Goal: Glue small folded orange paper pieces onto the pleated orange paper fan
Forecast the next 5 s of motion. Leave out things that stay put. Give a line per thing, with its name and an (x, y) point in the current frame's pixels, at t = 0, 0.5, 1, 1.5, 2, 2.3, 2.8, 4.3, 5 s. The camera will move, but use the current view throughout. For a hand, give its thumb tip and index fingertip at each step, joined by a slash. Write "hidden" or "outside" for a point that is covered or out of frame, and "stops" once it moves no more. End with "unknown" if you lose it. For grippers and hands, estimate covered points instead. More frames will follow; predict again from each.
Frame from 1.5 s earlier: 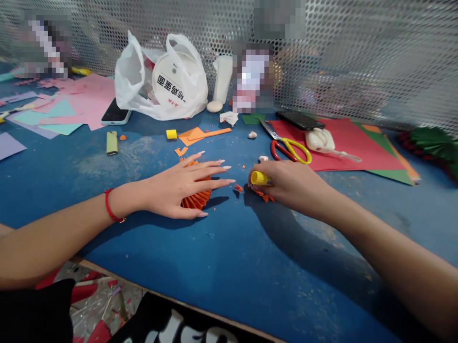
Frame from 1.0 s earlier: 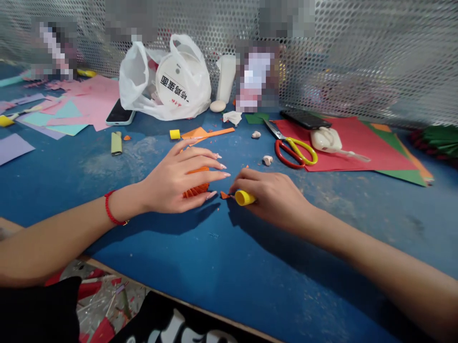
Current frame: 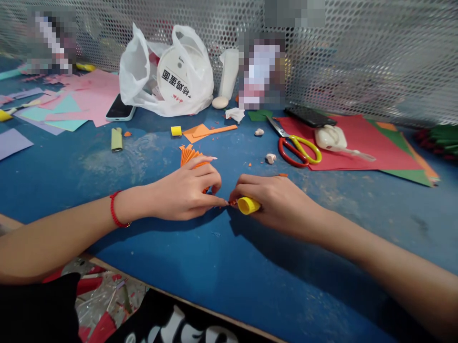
yellow glue stick: (248, 206) (249, 198) (251, 199) (251, 194) (252, 191) (279, 194) (255, 186) (246, 183) (259, 172)
left hand: (212, 202)/(225, 205) (213, 202)/(227, 204) (213, 205)/(231, 207) (220, 219)/(236, 207) (222, 222)/(235, 207) (222, 222)/(236, 207) (222, 216)/(230, 208) stops
right hand: (249, 204)/(234, 203) (250, 199)/(239, 199) (251, 198)/(239, 199) (248, 197)/(240, 198) (246, 197)/(240, 197) (249, 186)/(242, 184) (226, 185)/(242, 193) (223, 184)/(243, 191) (236, 174)/(251, 179)

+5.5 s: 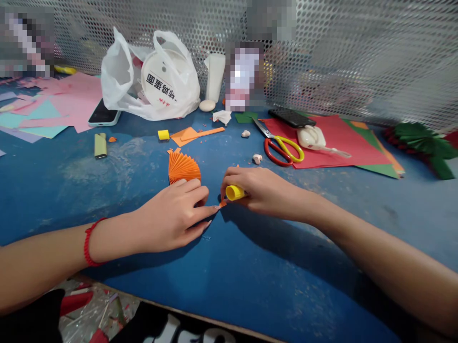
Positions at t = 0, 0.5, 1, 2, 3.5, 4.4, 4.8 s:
yellow glue stick: (235, 192) (238, 191) (236, 211) (229, 195) (245, 187) (243, 207) (237, 208)
small folded orange paper piece: (223, 203) (222, 201) (220, 208) hidden (219, 212) (214, 203) (215, 203)
left hand: (210, 221)/(221, 211) (212, 216)/(217, 208) (210, 209)/(212, 204) (210, 219)/(207, 219) (218, 209)/(204, 213) (212, 201)/(209, 203) (211, 203)/(209, 204)
right hand: (234, 199)/(226, 200) (240, 195)/(227, 197) (241, 204)/(226, 204) (203, 201)/(223, 204) (217, 191)/(235, 196) (232, 205)/(222, 200) (240, 203)/(226, 205)

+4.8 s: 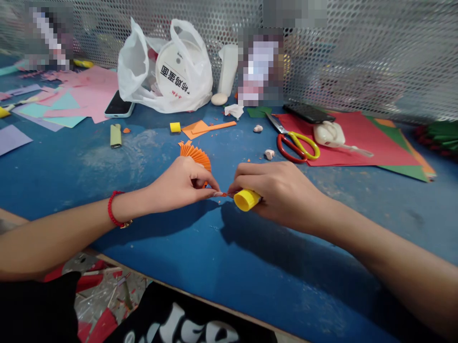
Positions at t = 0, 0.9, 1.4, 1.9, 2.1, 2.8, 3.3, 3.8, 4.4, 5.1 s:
yellow glue stick: (247, 200) (244, 197) (240, 198) (238, 200) (238, 200) (238, 197) (241, 197) (245, 197) (245, 199) (243, 201)
pleated orange paper fan: (195, 160) (208, 195) (206, 192) stops
left hand: (221, 193)/(219, 195) (215, 182)/(225, 173) (215, 180)/(222, 169) (209, 187)/(209, 187) (209, 190)/(209, 188) (211, 187)/(207, 192) (211, 187)/(210, 191) (211, 189)/(211, 190) stops
right hand: (250, 195)/(236, 197) (233, 192)/(224, 194) (238, 189)/(225, 195) (235, 191)/(227, 197) (233, 190)/(226, 197) (236, 191)/(226, 196) (232, 195)/(224, 192) (232, 195)/(225, 193) (232, 195)/(223, 193) (228, 193)/(222, 195)

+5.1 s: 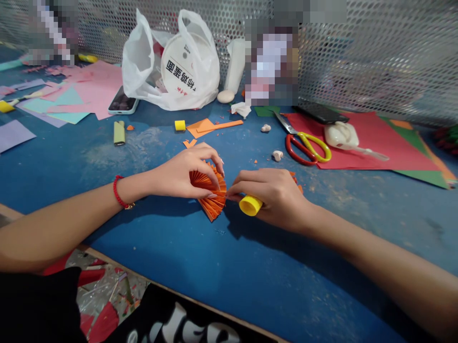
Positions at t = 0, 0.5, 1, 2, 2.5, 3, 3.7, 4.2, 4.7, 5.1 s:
yellow glue stick: (250, 205) (246, 206) (249, 204) (248, 205) (250, 206) (257, 212) (253, 213) (272, 217) (254, 214) (249, 207)
pleated orange paper fan: (210, 192) (210, 193) (210, 194) (210, 192) (209, 192) (212, 183) (215, 178) (216, 186) (214, 184) (212, 184)
left hand: (216, 194)/(217, 190) (219, 189)/(218, 189) (217, 189)/(218, 190) (215, 190)/(216, 193) (207, 215)/(218, 195) (223, 201)/(216, 197) (224, 196)/(222, 187) (217, 208)/(225, 195) (214, 201)/(212, 197) (209, 196)/(207, 196)
right hand: (235, 196)/(229, 197) (234, 195)/(229, 197) (233, 195)/(229, 196) (236, 200)/(226, 195) (237, 200)/(226, 198) (234, 206)/(229, 199) (224, 216)/(236, 200) (238, 205)/(251, 202) (241, 201)/(229, 188) (241, 195)/(228, 184)

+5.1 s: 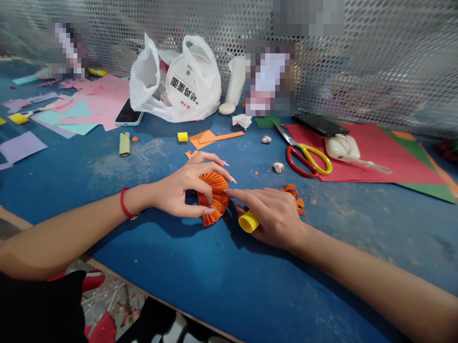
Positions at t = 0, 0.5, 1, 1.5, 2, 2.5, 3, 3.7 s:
pleated orange paper fan: (213, 197) (211, 196) (211, 197) (211, 197) (210, 198) (207, 199) (207, 198) (205, 202)
left hand: (210, 210)/(208, 210) (207, 211)/(213, 200) (202, 212)/(225, 197) (201, 201)/(221, 197) (194, 197)/(224, 195) (191, 198)/(224, 194) (196, 201)/(224, 195) (202, 206)/(231, 197)
right hand: (242, 209)/(229, 197) (241, 207)/(227, 196) (241, 207)/(227, 195) (240, 207)/(227, 196) (240, 206)/(227, 196) (239, 206)/(227, 197) (238, 206)/(225, 194) (231, 211)/(224, 187)

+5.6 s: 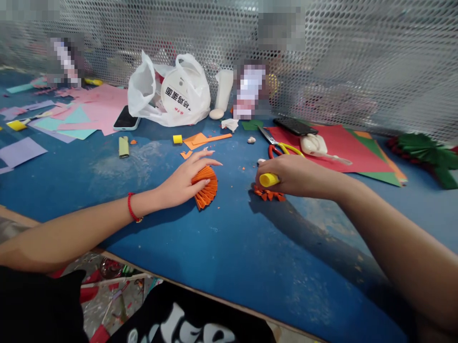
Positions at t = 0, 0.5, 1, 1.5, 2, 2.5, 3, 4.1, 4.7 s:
yellow glue stick: hidden (268, 177) (269, 186) (263, 190) (260, 189) (257, 208) (279, 183) (255, 194) (250, 196)
pleated orange paper fan: (205, 187) (206, 188) (206, 185) (204, 186) (203, 184) (200, 182) (199, 168) stops
left hand: (209, 180)/(222, 167) (209, 182)/(222, 171) (216, 203)/(214, 191) (209, 201)/(215, 186) (205, 199)/(212, 188) (206, 198)/(213, 192) (216, 217)/(236, 211) (216, 212)/(234, 210) (219, 211)/(228, 212)

